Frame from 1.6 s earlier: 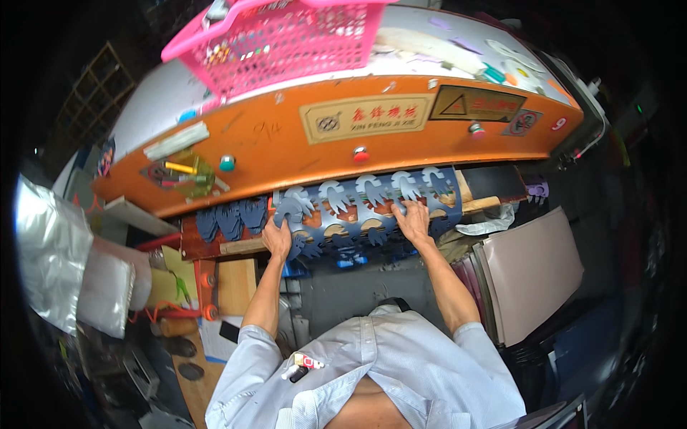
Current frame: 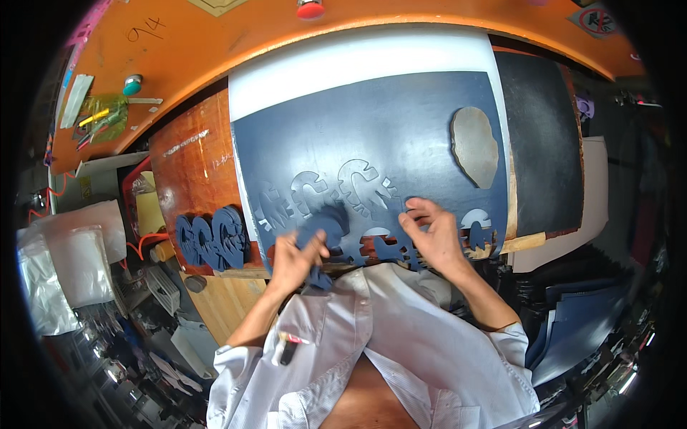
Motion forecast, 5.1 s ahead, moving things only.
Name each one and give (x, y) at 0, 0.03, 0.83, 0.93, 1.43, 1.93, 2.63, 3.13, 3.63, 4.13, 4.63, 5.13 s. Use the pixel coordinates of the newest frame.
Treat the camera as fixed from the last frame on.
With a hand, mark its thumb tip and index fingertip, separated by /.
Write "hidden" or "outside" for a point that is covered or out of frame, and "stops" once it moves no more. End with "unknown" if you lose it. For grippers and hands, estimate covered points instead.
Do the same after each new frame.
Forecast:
bunch of dark blue die-cut pieces: (321, 234) (317, 217) (365, 182) (373, 183) (211, 115) (261, 159) (346, 202) (182, 124) (260, 179) (290, 211) (161, 161) (225, 194)
left hand: (327, 236)/(326, 245) (317, 220)/(317, 235) (365, 219)/(369, 189) (374, 200)/(373, 175) (217, 125)/(223, 123) (278, 155)/(268, 155) (334, 223)/(335, 199) (181, 125)/(193, 128) (266, 202)/(261, 192) (288, 233)/(281, 209) (141, 165)/(167, 161) (242, 200)/(234, 191)
right hand: (409, 214)/(418, 199) (399, 222)/(409, 205) (390, 181)/(397, 202) (397, 170)/(389, 192) (354, 218)/(364, 204) (347, 216)/(362, 189) (356, 198)/(354, 194) (352, 210)/(360, 194) (306, 219)/(318, 202) (308, 220)/(308, 212) (308, 213)/(321, 201) (210, 202)/(200, 177)

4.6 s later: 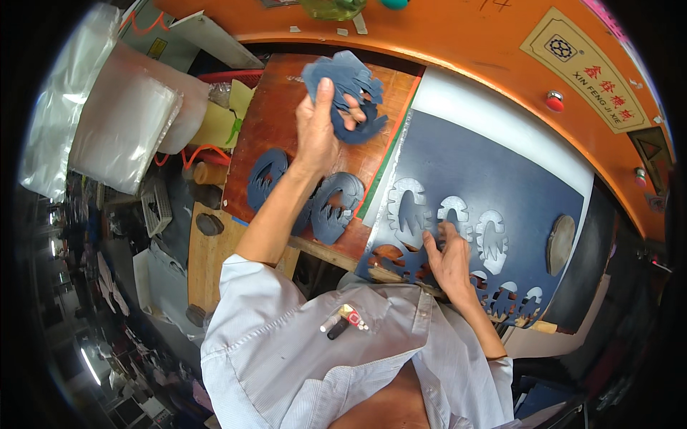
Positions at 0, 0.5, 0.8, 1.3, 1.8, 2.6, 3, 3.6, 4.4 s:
bunch of dark blue die-cut pieces: (346, 94) (402, 181) (397, 191) (385, 185) (334, 211) (332, 203) stops
flat oval metal cutting die: (559, 245) (559, 245) (559, 245) (559, 245) (559, 245) (559, 245) (561, 234) (531, 202) (195, 306)
left hand: (321, 77)/(350, 99) (413, 197)/(407, 183) (415, 198)/(407, 177) (385, 186)/(392, 189) (319, 210)/(323, 199) (346, 262)/(342, 249) (367, 272)/(358, 256) (342, 283)/(340, 276) (269, 333)/(265, 332)
right hand: (427, 236)/(437, 230) (390, 179)/(398, 148) (394, 178)/(394, 160) (380, 200)/(392, 151) (361, 220)/(357, 212) (455, 189)/(456, 179) (546, 245)/(562, 236) (529, 220)/(533, 187) (196, 314)/(197, 293)

